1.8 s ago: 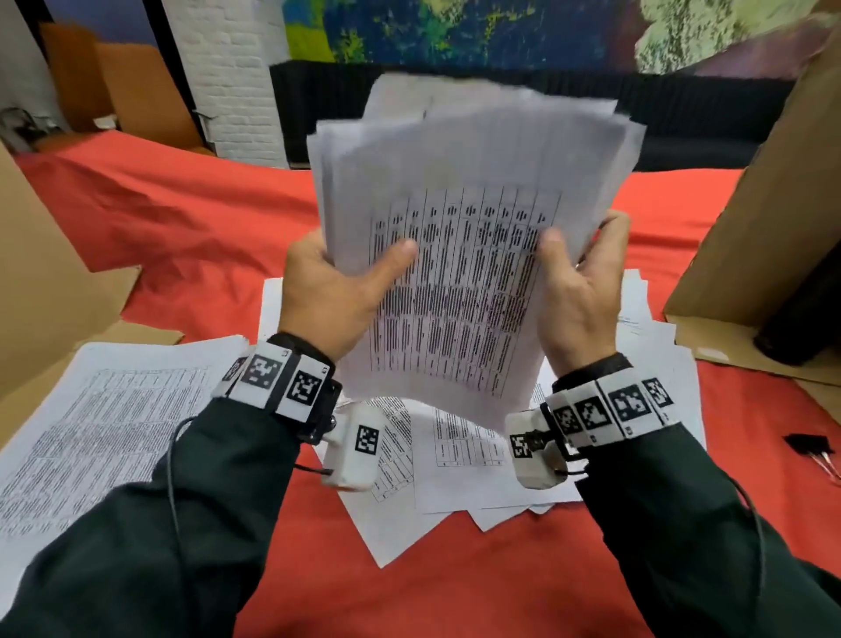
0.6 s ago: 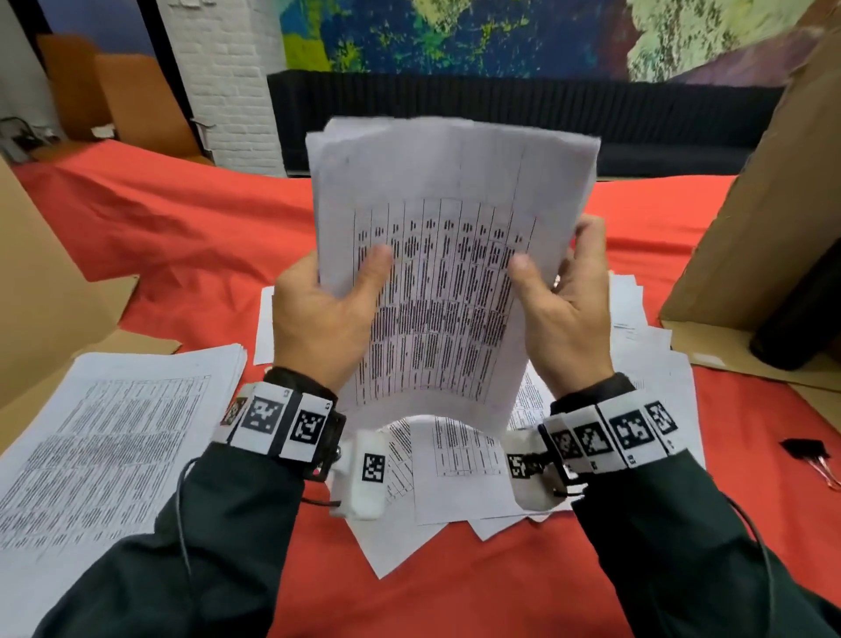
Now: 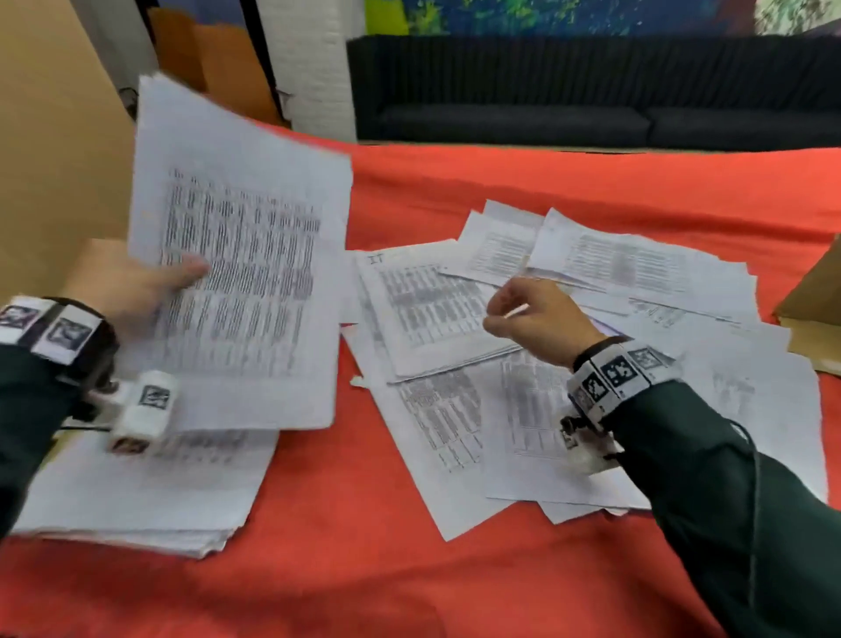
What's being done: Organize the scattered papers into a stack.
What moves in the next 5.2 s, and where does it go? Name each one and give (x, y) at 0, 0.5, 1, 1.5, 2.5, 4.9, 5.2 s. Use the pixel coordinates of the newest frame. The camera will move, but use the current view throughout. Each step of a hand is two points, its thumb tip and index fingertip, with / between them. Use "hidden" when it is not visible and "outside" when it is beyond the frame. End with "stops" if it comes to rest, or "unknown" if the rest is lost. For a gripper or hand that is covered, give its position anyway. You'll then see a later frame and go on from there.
bundle of printed sheets: (236, 270) (168, 398) (186, 367) stops
bundle of printed sheets marked IT: (431, 305) (431, 305) (431, 305) (424, 304) (397, 353) (522, 203) (514, 203)
left hand: (217, 260)/(192, 267) (182, 400)/(166, 390) (283, 344)/(257, 326) (360, 346)/(352, 344) (355, 327)/(340, 329) (450, 103)/(406, 125) (434, 159)/(401, 142)
right hand: (484, 319)/(491, 314) (455, 375)/(429, 329) (423, 386)/(419, 340) (424, 388)/(407, 341) (415, 411)/(434, 392) (620, 159)/(645, 133) (617, 177)/(624, 195)

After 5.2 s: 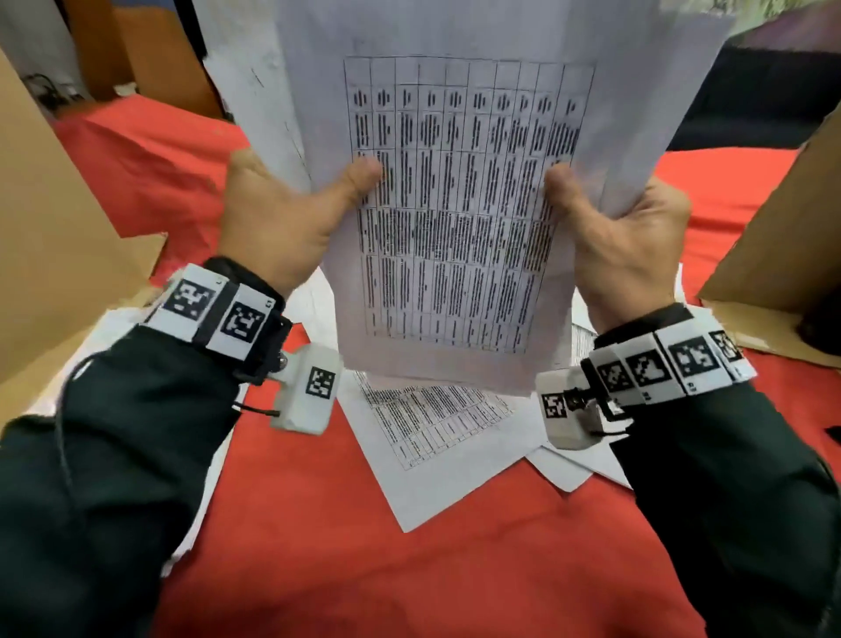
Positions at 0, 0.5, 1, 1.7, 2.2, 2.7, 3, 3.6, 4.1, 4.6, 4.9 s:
bundle of printed sheets marked IT: (460, 197) (484, 186) (472, 200) (444, 266) (454, 257) (472, 207) (456, 250) (437, 219) outside (70, 427) (135, 397)
left hand: (375, 152)/(340, 134) (412, 317)/(403, 290) (402, 189)/(395, 169) (364, 191)/(378, 219) (311, 78)/(344, 176) (424, 137)/(379, 126) (422, 234)/(406, 221) (397, 208)/(382, 220) (81, 291)/(62, 295) (112, 382)/(91, 382) (183, 354)/(150, 317)
right hand: (552, 171)/(558, 188) (559, 217)/(577, 188) (552, 228)/(563, 179) (509, 249)/(519, 221) (513, 219)/(549, 184) (559, 176)/(571, 149) (522, 249)/(525, 209) (505, 267)/(498, 240) (483, 382)/(483, 351) (477, 379)/(481, 354) (471, 379)/(485, 352)

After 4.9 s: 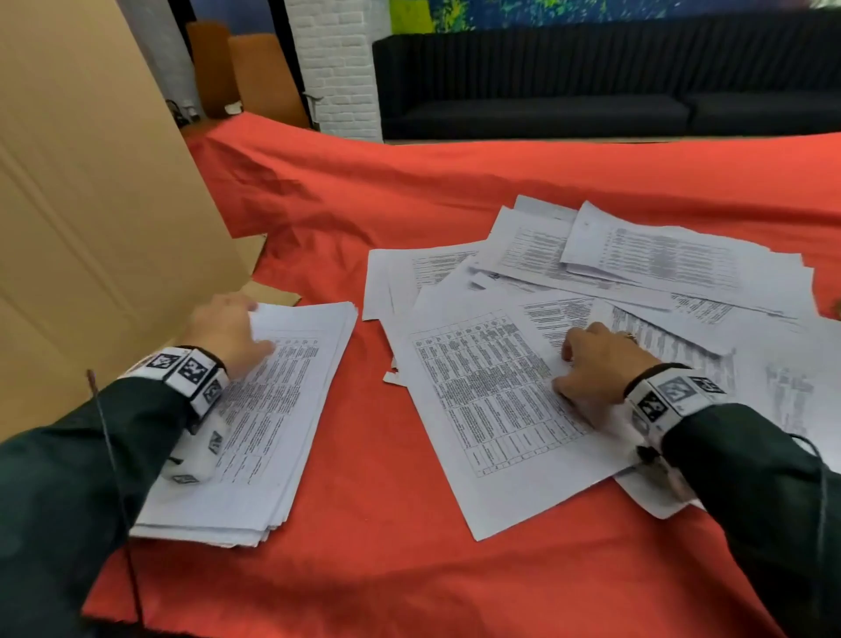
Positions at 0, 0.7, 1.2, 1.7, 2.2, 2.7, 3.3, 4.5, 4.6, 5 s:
bundle of printed sheets: (497, 395) (479, 368) (491, 352) (661, 355) (568, 315) (738, 404) (656, 314) (488, 393) stops
printed sheet: hidden hidden hidden hidden hidden hidden hidden (646, 360) (646, 360) (636, 318)
left hand: (278, 346)/(252, 311) (417, 301)/(416, 291) (452, 264)/(438, 251) (417, 327)/(398, 321) (471, 110)/(493, 160) (523, 360)/(479, 355) (465, 258)/(469, 261) (452, 370)/(445, 364) (449, 370)/(446, 358) (437, 370)/(458, 357)
right hand: (549, 388)/(565, 360) (526, 339)/(563, 312) (545, 288)/(550, 282) (723, 266)/(704, 262) (642, 195)/(630, 186) (784, 301)/(783, 233) (699, 297)/(699, 286) (677, 465)/(625, 366) (686, 450)/(631, 362) (708, 327)/(706, 334)

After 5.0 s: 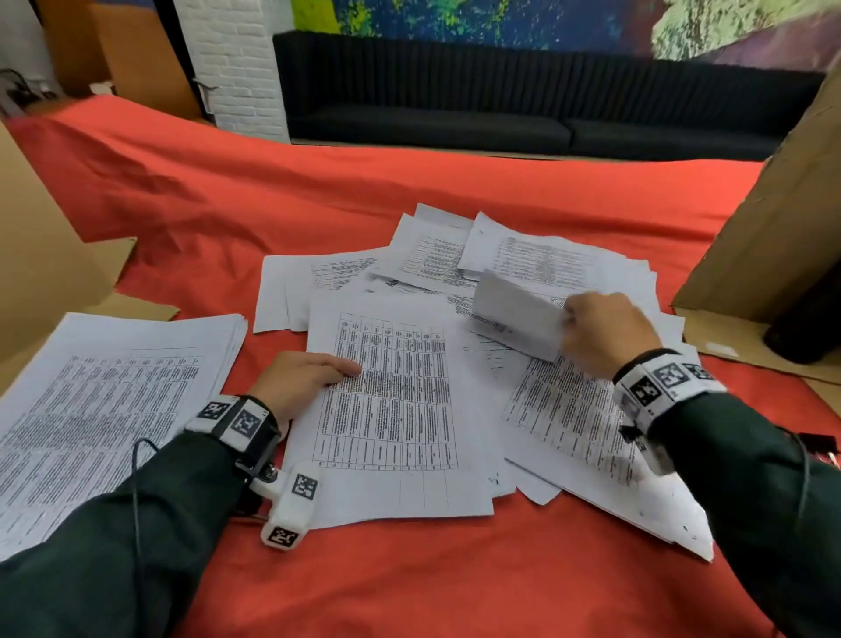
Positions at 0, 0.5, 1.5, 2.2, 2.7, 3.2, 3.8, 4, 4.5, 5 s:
bundle of printed sheets: (390, 401) (371, 413) (401, 394) (374, 408) (386, 434) (412, 325) (458, 220) (425, 264) (411, 232) (424, 258)
printed sheet: (519, 318) (424, 384) (402, 380) (361, 402) hidden hidden hidden hidden hidden hidden
printed sheet: (585, 421) (585, 421) (609, 434) (440, 356) (387, 440) (418, 316) hidden hidden hidden hidden
left hand: (337, 380)/(358, 365) (369, 338)/(365, 355) (363, 379)/(362, 372) (331, 319)/(365, 388) (378, 371)/(370, 382) (350, 333)/(351, 302) (402, 253)/(380, 215) (388, 264)/(369, 248) (369, 187)/(355, 183) (384, 255)/(371, 240)
right hand: (576, 325)/(575, 331) (441, 477)/(430, 474) (615, 428)/(597, 433) (441, 422)/(405, 420) (400, 557)/(409, 561) (511, 335)/(543, 311) (515, 239)/(537, 211) (507, 252)/(503, 232) (500, 215)/(513, 173) (482, 265)/(492, 254)

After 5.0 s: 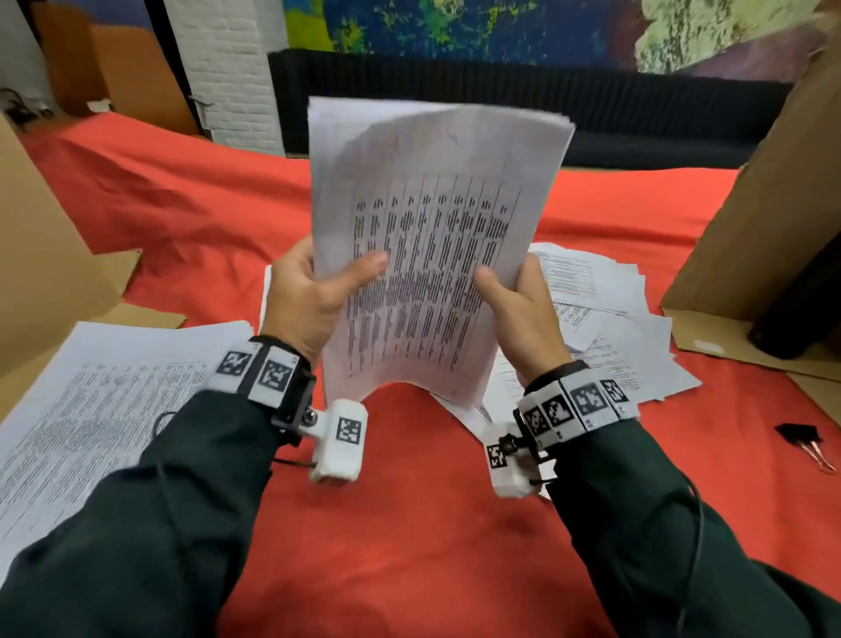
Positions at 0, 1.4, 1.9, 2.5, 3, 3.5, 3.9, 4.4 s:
bundle of printed sheets: (427, 257) (306, 235) (54, 444) (133, 401) stops
loose bunch of printed sheets: hidden hidden (443, 380) (443, 380) (481, 392) (473, 355) (403, 430) (418, 431)
left hand: (387, 258)/(375, 245) (273, 246)/(269, 254) (42, 414)/(22, 424) (267, 377)/(241, 339) (427, 353)/(409, 359) (397, 357)/(393, 348) (321, 334)/(332, 377) (349, 401)/(346, 386)
right hand: (478, 267)/(487, 257) (391, 303)/(399, 279) (187, 439)/(191, 433) (417, 375)/(446, 329) (503, 345)/(506, 341) (447, 391)/(461, 403) (444, 499)/(427, 516) (483, 348)/(477, 307)

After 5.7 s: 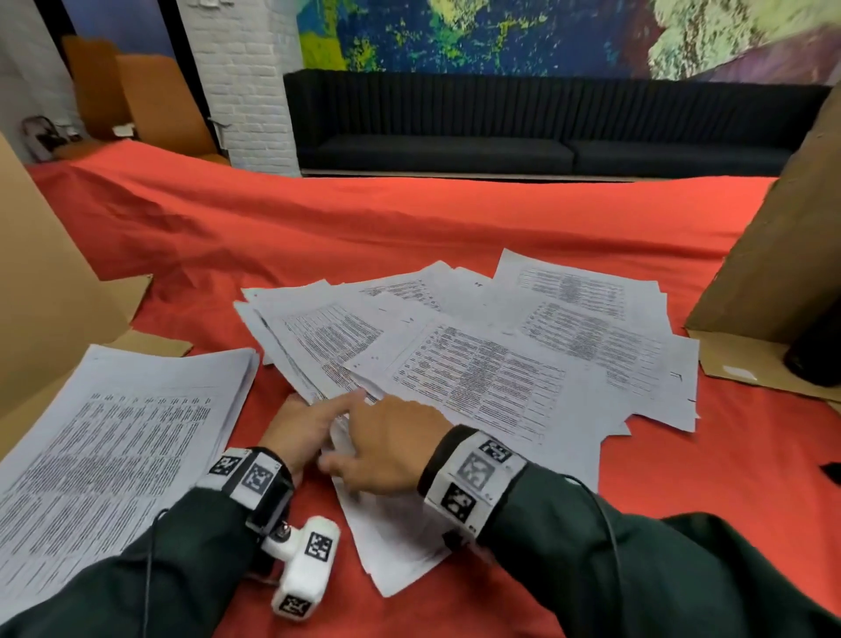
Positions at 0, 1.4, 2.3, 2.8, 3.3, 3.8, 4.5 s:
loose bunch of printed sheets: (414, 428) (422, 452) (454, 436) (452, 439) (431, 471) (424, 475) (416, 467)
few printed sheets with tables: (480, 379) (509, 372) (486, 335) (504, 315) (505, 401) (508, 429) (544, 421)
left hand: (360, 390)/(360, 378) (376, 416)/(366, 399) (404, 362)/(367, 395) (390, 404)/(366, 400) (322, 387)/(324, 407) (297, 370)/(301, 373) (318, 372)/(323, 393)
right hand: (326, 451)/(358, 451) (474, 384)/(477, 365) (552, 337)/(556, 349) (588, 320)/(590, 327) (599, 410)/(551, 407) (539, 405)/(496, 373) (501, 385)/(504, 357)

